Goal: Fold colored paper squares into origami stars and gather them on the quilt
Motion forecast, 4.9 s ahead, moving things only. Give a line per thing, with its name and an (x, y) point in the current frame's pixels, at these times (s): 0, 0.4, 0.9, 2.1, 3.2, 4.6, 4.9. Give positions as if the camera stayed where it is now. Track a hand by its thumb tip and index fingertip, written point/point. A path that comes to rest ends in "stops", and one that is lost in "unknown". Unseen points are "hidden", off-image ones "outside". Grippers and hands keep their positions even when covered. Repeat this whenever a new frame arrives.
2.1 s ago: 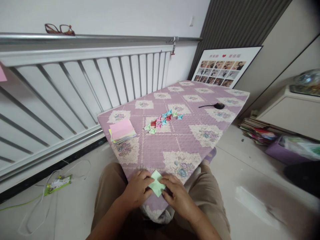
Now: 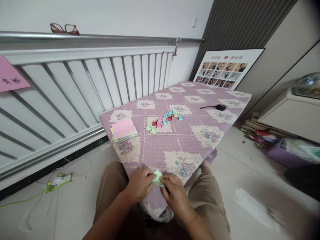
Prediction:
light green origami paper: (158, 178) (160, 179) (156, 183) (155, 186) (155, 186) (141, 210) (143, 213)
left hand: (151, 184)/(157, 178) (153, 180)/(154, 183) (152, 181)/(151, 184) (150, 200)/(158, 191) (149, 201)/(158, 193) (141, 207)/(142, 208) (142, 210)/(143, 212)
right hand: (164, 187)/(159, 182) (162, 181)/(162, 185) (162, 181)/(161, 183) (161, 183)/(159, 181) (157, 182)/(157, 183) (142, 205)/(144, 206) (143, 208)/(146, 208)

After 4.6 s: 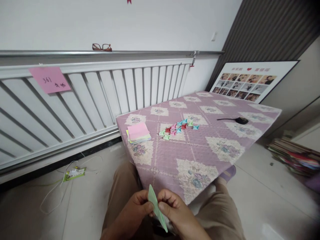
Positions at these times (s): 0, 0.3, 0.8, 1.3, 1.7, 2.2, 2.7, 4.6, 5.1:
light green origami paper: (157, 208) (158, 211) (159, 209) (153, 206) (152, 207) (152, 204) (153, 209) (155, 209) (156, 194)
left hand: (156, 205)/(156, 207) (157, 208)/(157, 210) (156, 208)/(156, 208) (151, 195)/(154, 194) (150, 191)/(153, 188) (151, 193)/(157, 195) (149, 213)/(152, 204) (160, 224)/(162, 207) (159, 203)/(154, 197)
right hand: (159, 201)/(159, 204) (159, 204)/(160, 207) (158, 200)/(161, 205) (159, 215)/(150, 207) (156, 213)/(150, 213) (154, 214)/(153, 216) (155, 216)/(158, 222) (158, 208)/(162, 213) (158, 198)/(163, 204)

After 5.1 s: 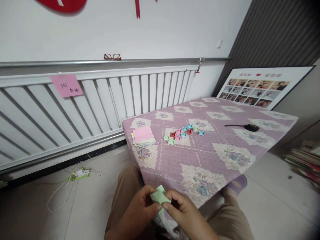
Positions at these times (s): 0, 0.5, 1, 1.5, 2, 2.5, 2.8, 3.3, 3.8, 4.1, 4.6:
light green origami paper: (160, 197) (159, 199) (161, 198) (163, 204) (166, 202) (166, 203) (166, 192) (175, 180) stops
left hand: (163, 206)/(158, 200) (158, 206)/(157, 182) (164, 204)/(168, 203) (163, 210)/(168, 214) (162, 213)/(166, 210) (163, 196)/(161, 200) (162, 188)/(161, 190) (170, 180)/(172, 179) (169, 178)/(171, 176) (169, 178)/(170, 177) (170, 179)/(170, 181)
right hand: (162, 201)/(167, 208) (161, 196)/(163, 202) (165, 193)/(166, 194) (165, 193)/(167, 202) (168, 192)/(170, 200) (166, 191)/(168, 199) (169, 185)/(169, 185) (179, 178)/(176, 176) (178, 180)/(176, 172) (178, 181)/(178, 180) (181, 180)/(179, 183)

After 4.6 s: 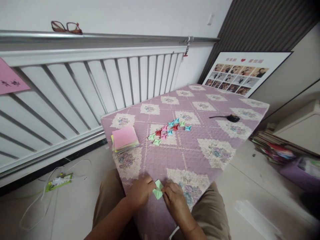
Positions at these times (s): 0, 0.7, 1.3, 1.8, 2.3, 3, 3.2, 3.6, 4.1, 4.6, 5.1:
left hand: (154, 188)/(154, 189) (152, 197)/(156, 192) (153, 200)/(158, 192) (154, 204)/(159, 195) (153, 203)/(159, 195) (153, 190)/(153, 185) (152, 190)/(154, 186) (153, 192)/(157, 187) (150, 185)/(153, 188) (150, 194)/(151, 196) (149, 189)/(149, 192)
right hand: (165, 190)/(163, 194) (167, 195)/(161, 194) (164, 206)/(157, 195) (167, 204)/(161, 196) (164, 189)/(164, 193) (166, 190)/(165, 187) (165, 191)/(164, 187) (165, 191)/(163, 188) (163, 186)/(160, 188) (161, 196)/(160, 197) (162, 189)/(163, 193)

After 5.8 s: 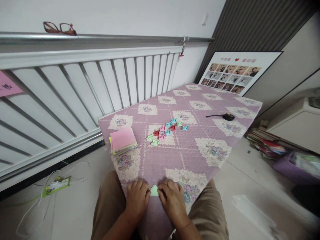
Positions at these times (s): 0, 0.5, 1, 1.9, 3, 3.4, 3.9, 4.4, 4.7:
light green origami paper: (154, 191) (154, 191) (155, 192) (153, 191) (154, 190) (154, 189) (153, 191) (153, 184) (154, 191)
left hand: (147, 190)/(149, 191) (148, 191)/(151, 192) (151, 193)/(156, 187) (148, 190)/(153, 187) (150, 192)/(153, 191) (150, 191)/(150, 193) (151, 187)/(151, 191) (150, 188)/(151, 181) (149, 189)/(153, 187)
right hand: (160, 190)/(159, 190) (159, 188)/(157, 190) (159, 188)/(157, 190) (156, 199)/(152, 195) (157, 194)/(156, 193) (157, 192)/(156, 192) (158, 188)/(156, 193) (158, 187)/(155, 189) (157, 188)/(156, 190)

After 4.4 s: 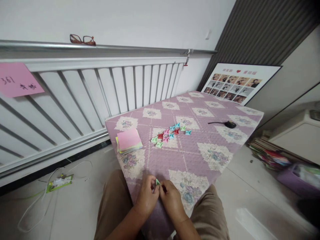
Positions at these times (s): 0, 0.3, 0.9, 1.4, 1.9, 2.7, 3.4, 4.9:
light green origami paper: (158, 183) (158, 189) (158, 193) stops
left hand: (154, 186)/(156, 180) (153, 188)/(157, 186) (153, 192)/(158, 192) (153, 199)/(158, 193) (155, 206)/(159, 196) (154, 206)/(158, 196) (155, 196)/(155, 193) (151, 189)/(151, 193)
right hand: (162, 185)/(160, 188) (161, 186)/(160, 189) (163, 192)/(161, 194) (163, 201)/(158, 193) (158, 186)/(160, 188) (162, 190)/(160, 192) (160, 199)/(155, 189) (160, 189)/(162, 193)

